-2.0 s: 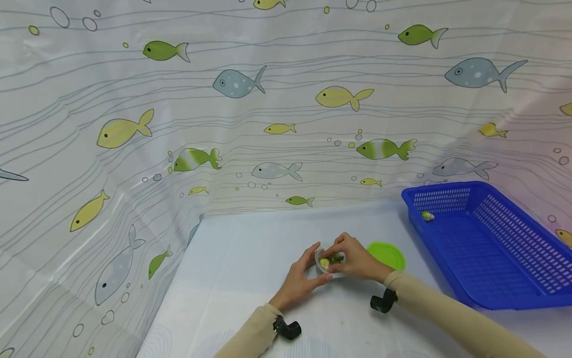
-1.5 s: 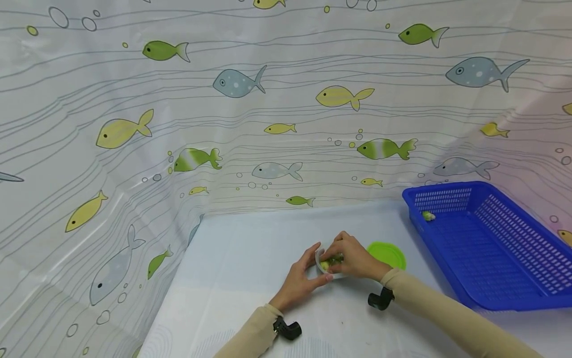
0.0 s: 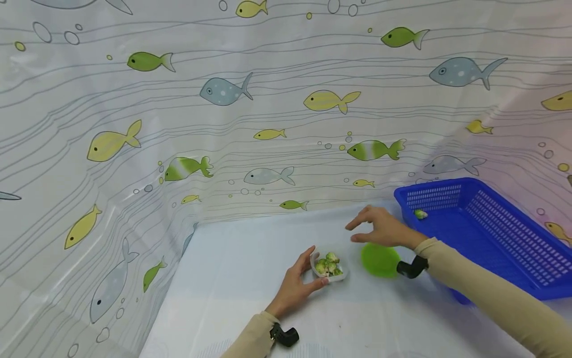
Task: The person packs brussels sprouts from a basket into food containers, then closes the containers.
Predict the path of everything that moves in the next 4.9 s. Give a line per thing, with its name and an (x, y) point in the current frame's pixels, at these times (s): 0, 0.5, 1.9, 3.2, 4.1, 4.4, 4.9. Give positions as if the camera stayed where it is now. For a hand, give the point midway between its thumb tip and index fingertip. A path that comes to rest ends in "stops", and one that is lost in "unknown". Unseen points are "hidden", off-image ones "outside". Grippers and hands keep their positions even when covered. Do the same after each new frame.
light green brussels sprout: hidden hidden (416, 210) (415, 209) (413, 202) (414, 199) (405, 194)
right hand: (345, 236) (400, 197) (407, 216) (406, 217) (410, 201) (412, 196) (403, 191)

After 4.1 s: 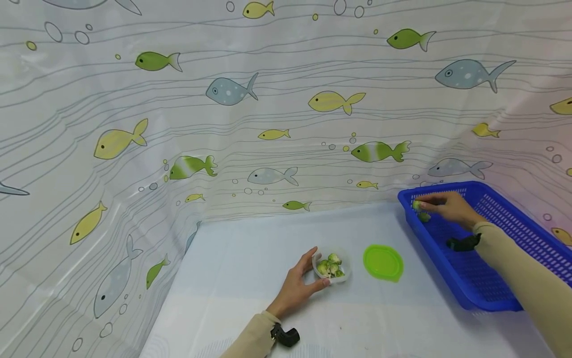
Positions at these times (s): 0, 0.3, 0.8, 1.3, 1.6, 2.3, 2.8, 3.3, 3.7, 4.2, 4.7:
light green brussels sprout: (417, 205) (418, 201) (409, 196) (385, 203) (371, 212) (350, 229) (340, 243) (335, 257) (337, 262) stops
right hand: (414, 203) (416, 198) (407, 193) (382, 200) (368, 209) (347, 228) (336, 241) (331, 256) (332, 263) (331, 268) (330, 268)

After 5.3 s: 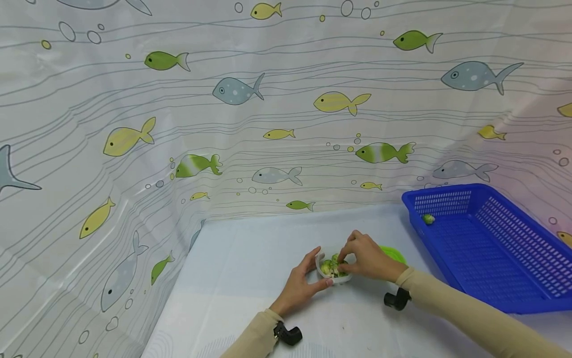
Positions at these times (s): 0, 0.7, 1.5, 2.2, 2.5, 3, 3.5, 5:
right hand: (334, 268) (386, 211) (425, 215) (425, 234) (425, 233) (422, 230) (421, 230) (417, 205)

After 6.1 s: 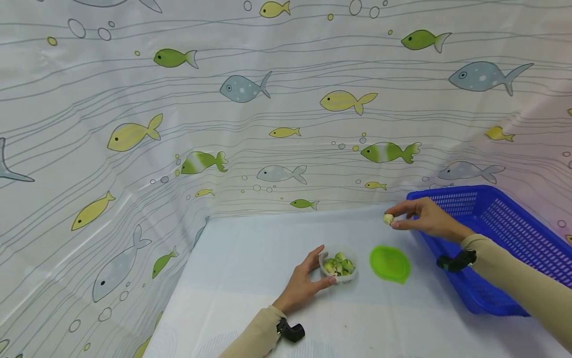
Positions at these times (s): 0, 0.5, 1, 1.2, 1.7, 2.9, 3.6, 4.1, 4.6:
yellowish brussels sprout: (389, 218) (367, 233) (350, 247) (344, 253) (340, 262) (338, 267) stops
right hand: (385, 222) (364, 237) (345, 251) (340, 255) (335, 265) (334, 270) (334, 273) (333, 273) (344, 254)

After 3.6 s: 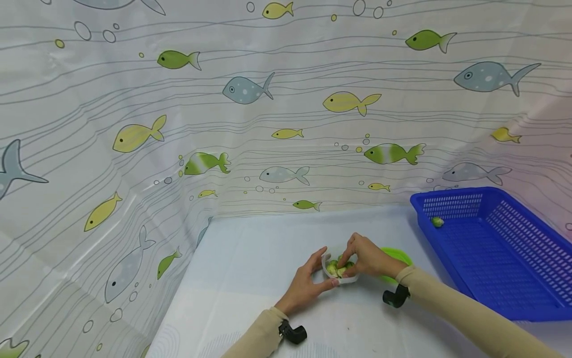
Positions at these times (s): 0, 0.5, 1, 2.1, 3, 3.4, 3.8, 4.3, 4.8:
right hand: (337, 274) (336, 275) (346, 256) (434, 208) (438, 223) stops

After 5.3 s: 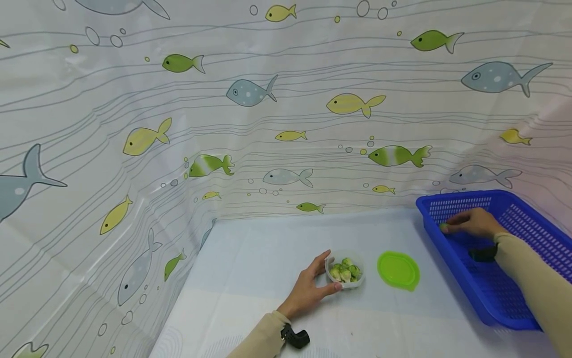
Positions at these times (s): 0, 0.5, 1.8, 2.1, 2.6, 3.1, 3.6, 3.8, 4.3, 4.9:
green brussels sprout: (444, 228) (443, 221) (402, 212) (385, 223) (365, 237) (347, 247) (339, 258) (336, 260) stops
right hand: (443, 228) (440, 222) (399, 212) (382, 222) (362, 238) (344, 248) (335, 258) (333, 261) stops

